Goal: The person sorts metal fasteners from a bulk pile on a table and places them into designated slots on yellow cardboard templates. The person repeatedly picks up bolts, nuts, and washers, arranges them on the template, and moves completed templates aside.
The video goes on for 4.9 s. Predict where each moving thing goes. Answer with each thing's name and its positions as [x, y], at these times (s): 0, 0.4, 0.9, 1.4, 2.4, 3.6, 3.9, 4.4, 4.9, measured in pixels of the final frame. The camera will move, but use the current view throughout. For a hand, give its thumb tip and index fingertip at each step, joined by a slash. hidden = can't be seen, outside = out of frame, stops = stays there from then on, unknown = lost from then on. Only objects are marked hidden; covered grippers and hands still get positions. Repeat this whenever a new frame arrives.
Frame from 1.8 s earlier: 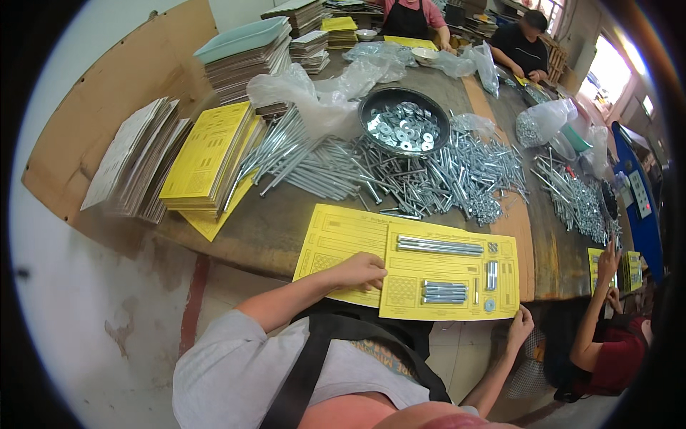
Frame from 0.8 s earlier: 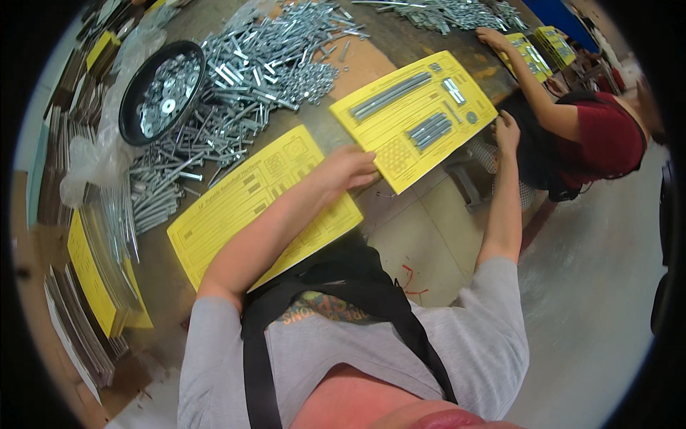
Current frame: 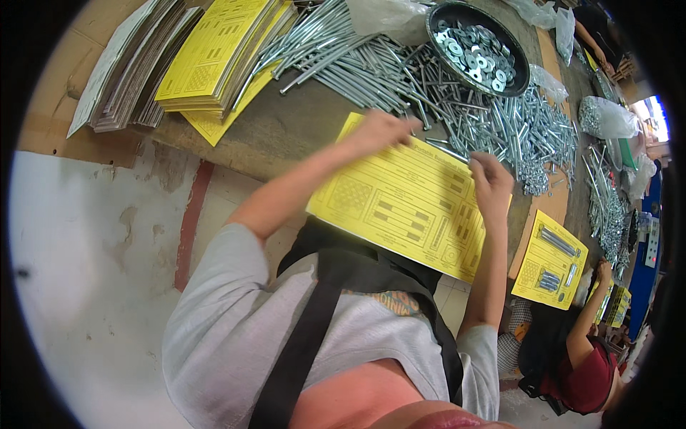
bunch of long steel bolts: hidden hidden [329, 58] [333, 59] [406, 172] [405, 173] [415, 159] stops
left hand: [417, 127]/[406, 143] [330, 70]/[322, 66] [329, 65]/[326, 62] [327, 69]/[327, 65] [389, 183]/[396, 163] [360, 157]/[366, 143] [371, 145]/[377, 133] [367, 148]/[377, 133] [366, 149]/[371, 134]
right hand: [474, 161]/[472, 156] [410, 90]/[410, 88] [350, 61]/[360, 54] [263, 159]/[263, 155] [413, 92]/[411, 91] [448, 205]/[460, 199] [456, 188]/[466, 183] stops

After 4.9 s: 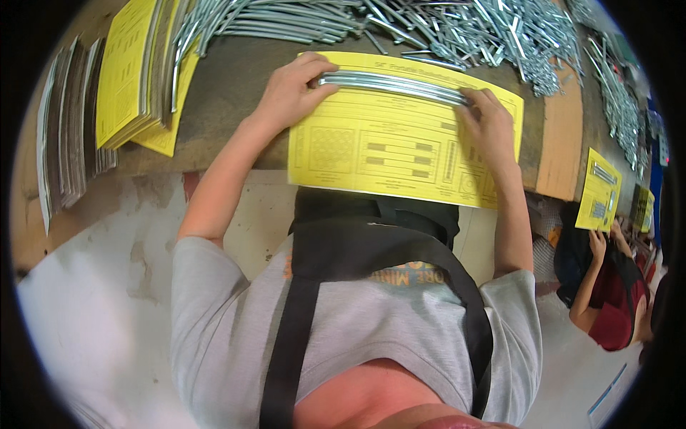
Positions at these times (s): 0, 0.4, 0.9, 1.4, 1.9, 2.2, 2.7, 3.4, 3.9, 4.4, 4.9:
bunch of medium steel bolts: hidden hidden [380, 10] [390, 38] [396, 87] [433, 137] [416, 136] [420, 131] [422, 137] [409, 141] [416, 147]
left hand: [333, 88]/[333, 69] [359, 49]/[364, 33] [366, 15]/[365, 10] [394, 45]/[379, 35] [394, 99]/[394, 86] [413, 145]/[419, 135] [404, 136]/[400, 127] [414, 110]/[415, 95] [399, 146]/[400, 118] [400, 153]/[403, 118] [397, 160]/[401, 127]
right hand: [460, 107]/[462, 94] [456, 63]/[459, 56] [437, 45]/[447, 48] [443, 13]/[450, 13] [466, 18]/[462, 18] [466, 20]/[459, 16] [505, 55]/[517, 58] [492, 119]/[490, 116] [463, 147]/[465, 139] [430, 138]/[430, 132] [424, 182]/[455, 145]

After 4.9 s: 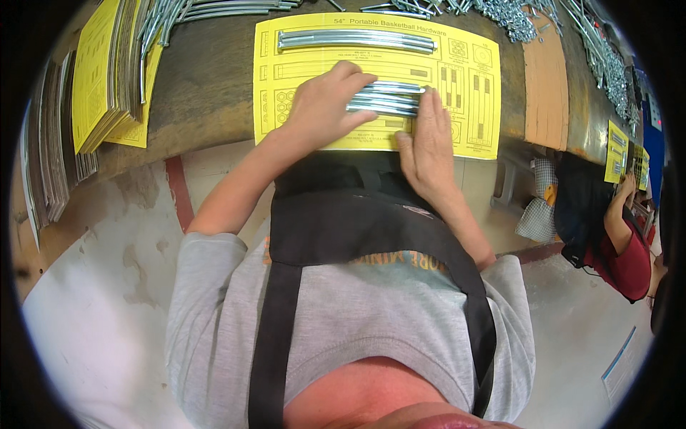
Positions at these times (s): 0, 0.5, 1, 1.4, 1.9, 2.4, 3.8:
bunch of medium steel bolts: [386, 99] [374, 107] [372, 108] stops
single thin steel bolt: hidden hidden hidden hidden hidden [414, 13] [424, 108]
left hand: [368, 115]/[368, 81] [362, 127]/[359, 91] [348, 126]/[349, 90] [347, 129]/[346, 93] [361, 54]/[358, 38] [399, 17]/[393, 15] [416, 96]/[419, 96]
right hand: [401, 136]/[429, 94] [392, 145]/[415, 99] [408, 125]/[417, 72] [406, 126]/[415, 77] [437, 25]/[432, 18] [428, 16]/[424, 9] [420, 140]/[419, 141]

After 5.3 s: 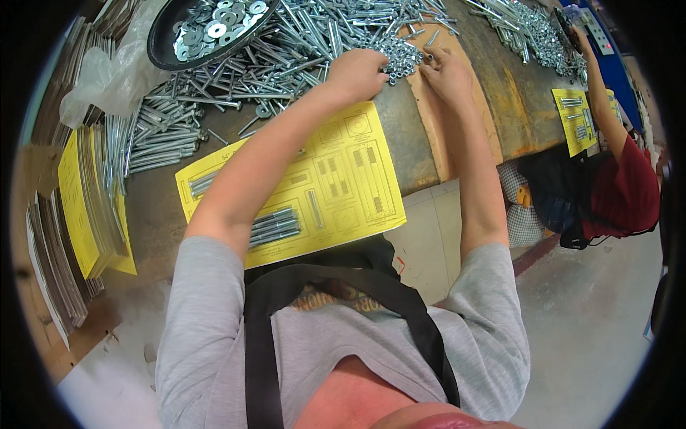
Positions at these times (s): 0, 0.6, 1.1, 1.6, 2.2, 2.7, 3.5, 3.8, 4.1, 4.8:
handful of small steel nuts: hidden [400, 96] [400, 95] [397, 93] [321, 82] [335, 127] [327, 133] stops
left hand: [384, 78]/[385, 68] [400, 104]/[402, 89] [402, 105]/[397, 95] [396, 102]/[387, 96] [330, 82]/[325, 75] [338, 149]/[334, 136] [359, 49]/[359, 35] [357, 30]/[359, 17] [354, 30]/[352, 23] [357, 26]/[356, 25]
right hand: [424, 64]/[425, 51] [426, 110]/[428, 102] [428, 109]/[428, 103] [427, 112]/[426, 106] [349, 123]/[347, 117] [353, 129]/[348, 117] [433, 31]/[433, 25] [432, 47]/[427, 41] [412, 38]/[414, 32] [426, 70]/[425, 50]

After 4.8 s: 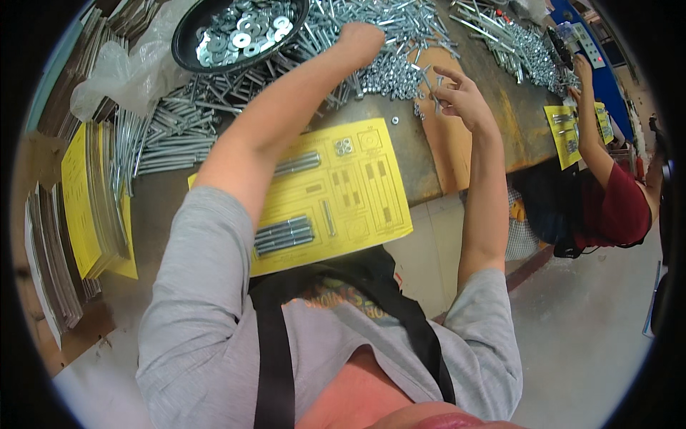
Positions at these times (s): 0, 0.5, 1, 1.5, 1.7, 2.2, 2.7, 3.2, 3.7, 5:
bunch of short steel bolts: [377, 41] [364, 167] [356, 181] [356, 188] [355, 189] [354, 185] [356, 190] [347, 189] stops
flat steel washer: hidden hidden hidden hidden hidden hidden hidden hidden [264, 4] [360, 224]
left hand: [369, 47]/[368, 46] [348, 185]/[337, 184] [345, 183]/[332, 171] [354, 205]/[350, 146] [353, 207]/[348, 148] [355, 207]/[346, 144] [362, 212]/[353, 149] [310, 223]/[310, 187] [257, 156]/[261, 132] [216, 183]/[228, 172]
right hand: [432, 91]/[431, 73] [375, 177]/[372, 157] [344, 157]/[352, 147] [360, 169]/[357, 157] [357, 166]/[353, 156] [363, 167]/[361, 154] [361, 140]/[359, 134] [272, 24]/[255, 14] [272, 7]/[275, 1] [370, 214]/[369, 208]

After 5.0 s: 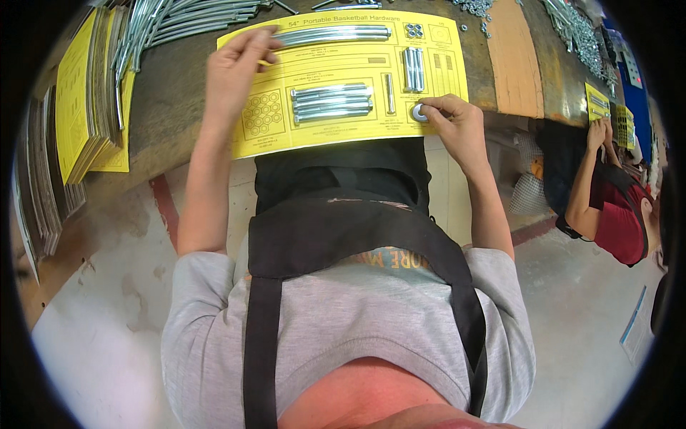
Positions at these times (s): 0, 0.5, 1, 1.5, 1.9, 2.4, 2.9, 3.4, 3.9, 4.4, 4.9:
yellow cardboard template: [345, 80] [344, 80] [344, 80] [388, 95] [440, 99] [501, 93] [517, 85] [508, 86] [517, 91] [539, 83] [539, 83]
bunch of short steel bolts: [414, 70] [414, 70] [414, 70] [414, 70] [414, 70] [414, 70] [414, 70] [576, 86] [572, 87] stops
flat steel washer: [420, 112] [570, 119] stops
left hand: [264, 34]/[278, 30] [225, 42]/[223, 36] [207, 47]/[225, 54] [253, 51]/[264, 60] [338, 42]/[348, 54] [458, 45]/[456, 56] [481, 48]/[476, 54] [483, 61]/[478, 65] [498, 71]/[504, 78] [226, 79]/[217, 67] [225, 20]/[222, 8]
right hand: [426, 108]/[425, 102] [483, 126]/[485, 119] [464, 130]/[459, 126] [486, 149]/[492, 147] [522, 147]/[527, 143] [558, 132]/[564, 135] [566, 112]/[574, 115] [549, 86]/[551, 85] [553, 86]/[562, 85] [443, 73]/[452, 48] [276, 8]/outside

